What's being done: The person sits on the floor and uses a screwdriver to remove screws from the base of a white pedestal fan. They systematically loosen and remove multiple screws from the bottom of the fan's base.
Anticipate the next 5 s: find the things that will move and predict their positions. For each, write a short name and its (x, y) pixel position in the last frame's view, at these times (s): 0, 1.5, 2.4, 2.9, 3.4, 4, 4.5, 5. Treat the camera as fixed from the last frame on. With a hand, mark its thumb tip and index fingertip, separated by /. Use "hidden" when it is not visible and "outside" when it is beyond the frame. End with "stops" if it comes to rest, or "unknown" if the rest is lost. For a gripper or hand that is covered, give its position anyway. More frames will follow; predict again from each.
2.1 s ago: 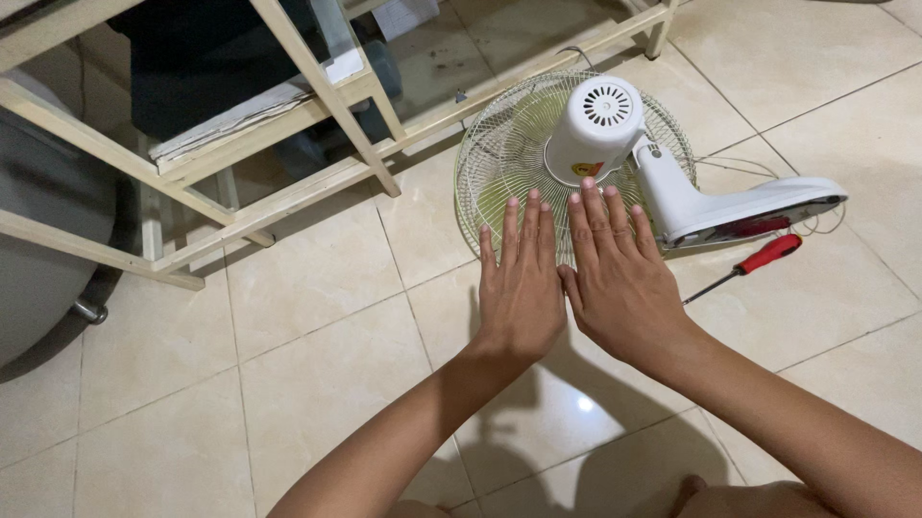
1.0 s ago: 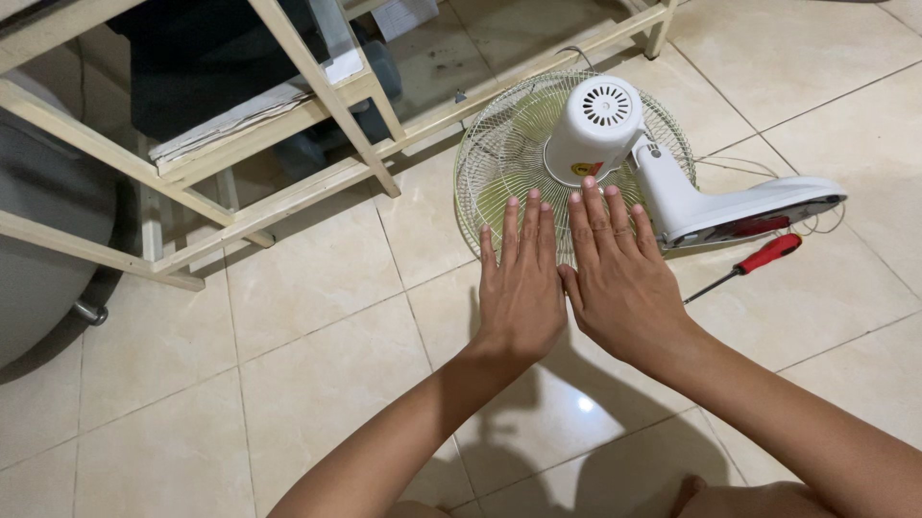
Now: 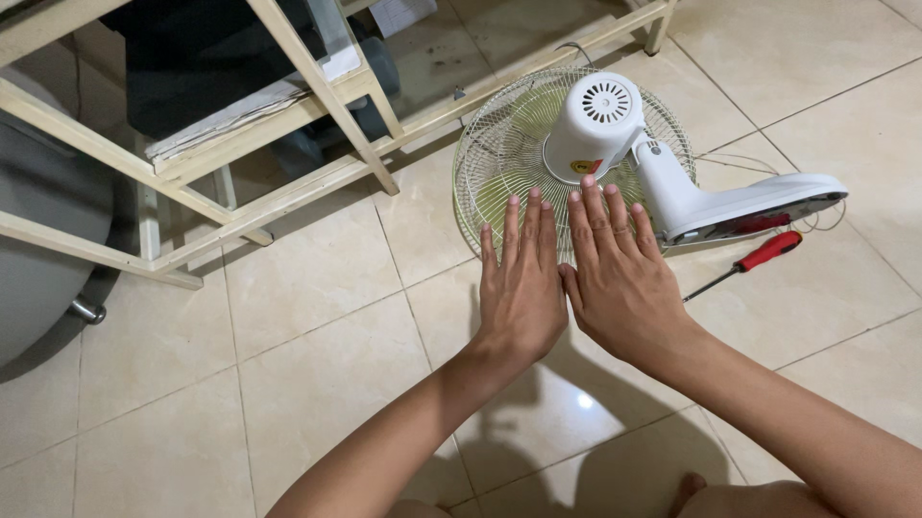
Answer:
white electric fan with green blades: (619, 163) (604, 195) (603, 177) (619, 172) (632, 166) (637, 187) (632, 205) (617, 203)
red-handled screwdriver: (749, 262) (749, 262) (745, 270) (793, 324) (823, 336) stops
left hand: (561, 265)/(543, 203) (679, 254)/(685, 234) (654, 249)/(691, 219) (632, 249)/(687, 224) (632, 160)/(638, 99) (644, 205)/(661, 140) (608, 208)/(600, 146) (573, 218)/(558, 156)
right hand: (567, 265)/(579, 196) (739, 296)/(717, 295) (726, 301)/(711, 286) (714, 307)/(707, 286) (702, 233)/(697, 203) (712, 279)/(706, 249) (714, 271)/(693, 241) (759, 246)/(821, 185)

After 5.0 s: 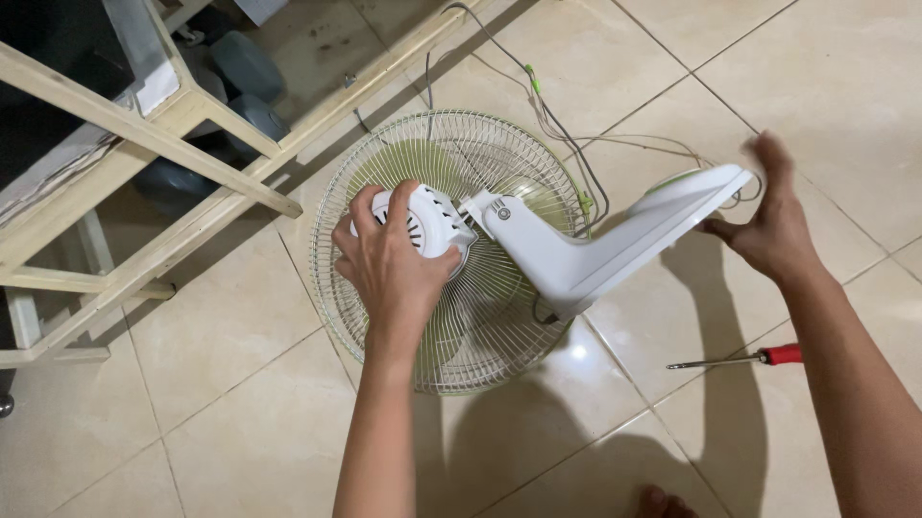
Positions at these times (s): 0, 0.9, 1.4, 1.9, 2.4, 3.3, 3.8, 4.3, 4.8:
gray power cord with plug: (545, 107) (545, 107) (545, 107) (509, 109) (514, 96) (675, 68) (839, 71) (729, 109) (729, 109)
thin pull strings with green tips: (627, 140) (833, 130) (780, 141) (870, 109) stops
left hand: (453, 259)/(414, 190) (458, 260)/(420, 189) (461, 253)/(426, 180) (468, 253)/(436, 185) (471, 252)/(440, 182) (467, 252)/(433, 183) (464, 252)/(429, 183) (469, 250)/(429, 180) (601, 312)/(600, 263)
right hand: (698, 228)/(763, 143) (723, 169)/(725, 153) (776, 118)/(782, 97) (561, 159)/(573, 174) (549, 154)/(560, 162) (683, 20)/(677, 9) (834, 32)/(831, 6) (570, 233)/(579, 192) (628, 303)/(618, 259)

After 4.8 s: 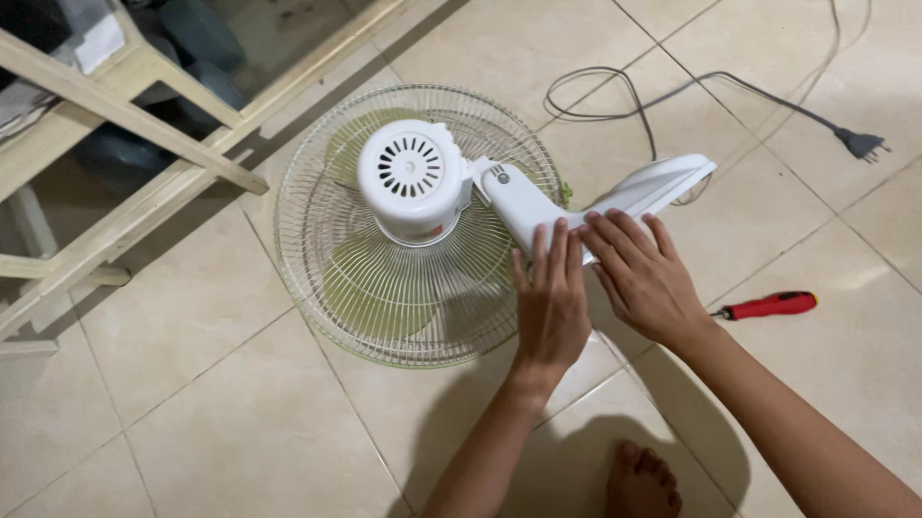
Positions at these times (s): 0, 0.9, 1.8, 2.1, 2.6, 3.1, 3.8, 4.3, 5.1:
white electric fan with green blades: (461, 219) (461, 219) (448, 223) (443, 223) (448, 217) (441, 211) (436, 207) stops
red-handled screwdriver: (738, 311) (710, 338) (629, 344) (631, 338) (627, 339) (627, 333) (628, 329) (632, 326) (627, 320)
left hand: (571, 277)/(570, 230) (630, 367)/(647, 336) (560, 232)/(556, 190) (551, 281)/(549, 186) (530, 264)/(537, 179) (522, 247)/(527, 168) (512, 241)/(519, 165) (515, 242)/(523, 166) (511, 244)/(517, 171)
right hand: (596, 267)/(587, 226) (717, 345)/(717, 331) (625, 363)/(631, 332) (632, 364)/(628, 331) (630, 358)/(620, 322) (625, 350)/(617, 306) (629, 345)/(612, 299) (630, 341)/(612, 297) (622, 334)/(604, 287)

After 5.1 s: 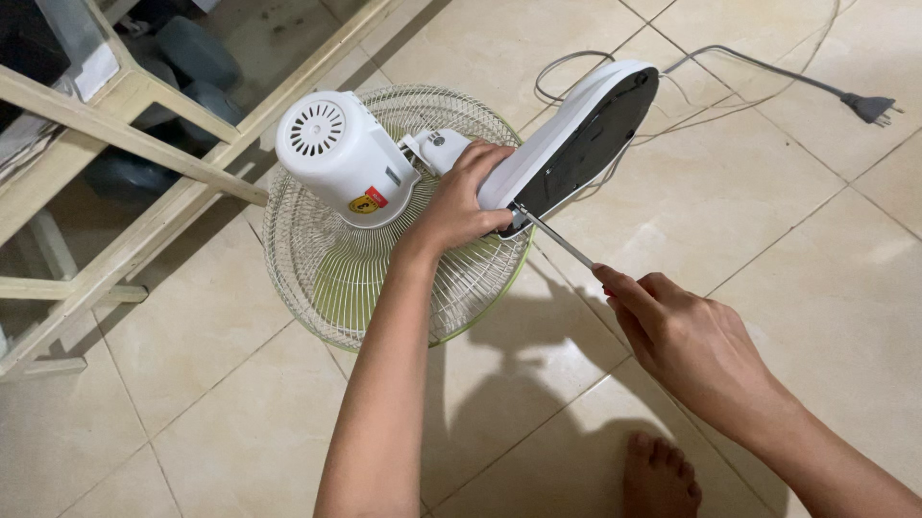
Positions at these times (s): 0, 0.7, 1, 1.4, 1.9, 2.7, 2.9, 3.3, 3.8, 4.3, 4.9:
red-handled screwdriver: (608, 282) (606, 292) (606, 292) (608, 292) (615, 289) (610, 297) (614, 302) (616, 294) (616, 288) (621, 298) (613, 293)
left hand: (506, 226)/(510, 153) (505, 226)/(510, 155) (504, 226)/(510, 154) (505, 227)/(512, 154) (508, 225)/(514, 148) (519, 218)/(511, 145) (527, 247)/(508, 162) (526, 231)/(510, 166) (526, 235)/(506, 169) stops
right hand: (614, 305)/(595, 259) (613, 306)/(597, 275) (613, 305)/(598, 273) (616, 305)/(601, 273) (629, 311)/(601, 268) (618, 304)/(591, 282) (617, 304)/(588, 278) (617, 297)/(595, 275) (630, 317)/(602, 262) (629, 291)/(588, 281) (612, 303)/(590, 257)

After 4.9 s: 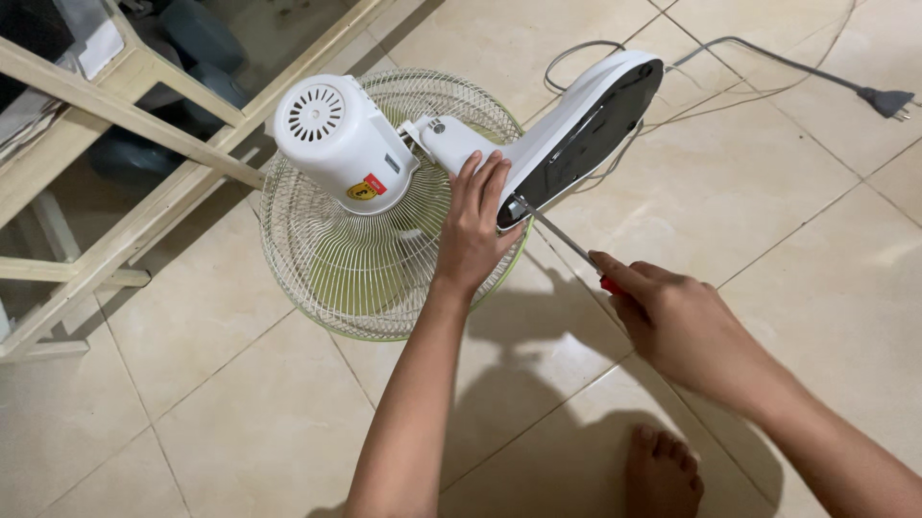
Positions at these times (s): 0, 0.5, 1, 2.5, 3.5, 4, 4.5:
red-handled screwdriver: (612, 283) (616, 294) (618, 294) (614, 281) (599, 290) (596, 324) (583, 310)
right hand: (611, 294)/(590, 246) (615, 299)/(581, 263) (629, 291)/(579, 272) (609, 293)/(593, 257) (601, 307)/(592, 267) (583, 308)/(560, 276) (572, 316)/(566, 263)

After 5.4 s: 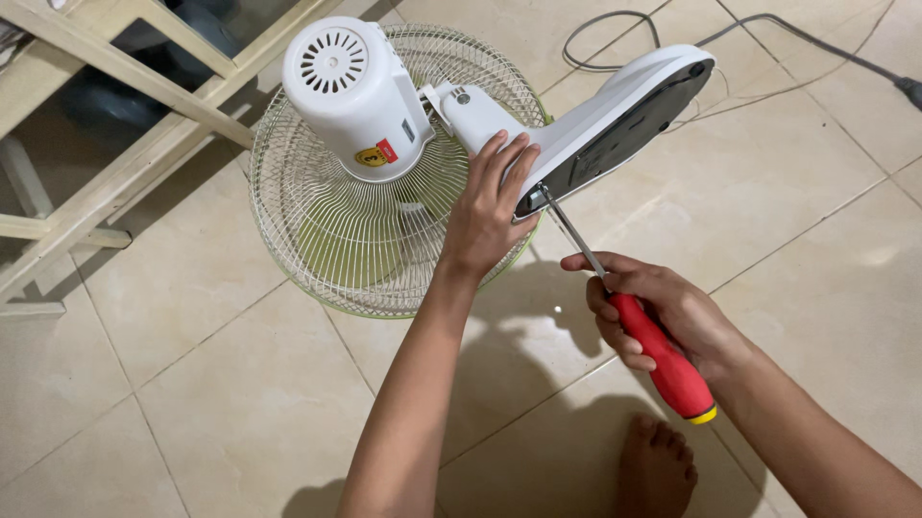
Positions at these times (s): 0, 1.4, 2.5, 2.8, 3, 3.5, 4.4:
red-handled screwdriver: (624, 307) (611, 279) (612, 296) (629, 311) (630, 303) (641, 300) (603, 250)
right hand: (616, 284)/(570, 269) (593, 267)/(584, 225) (591, 271)/(578, 228) (602, 265)/(566, 246) (603, 261)/(572, 242) (609, 258)/(574, 240) (605, 271)/(593, 222)

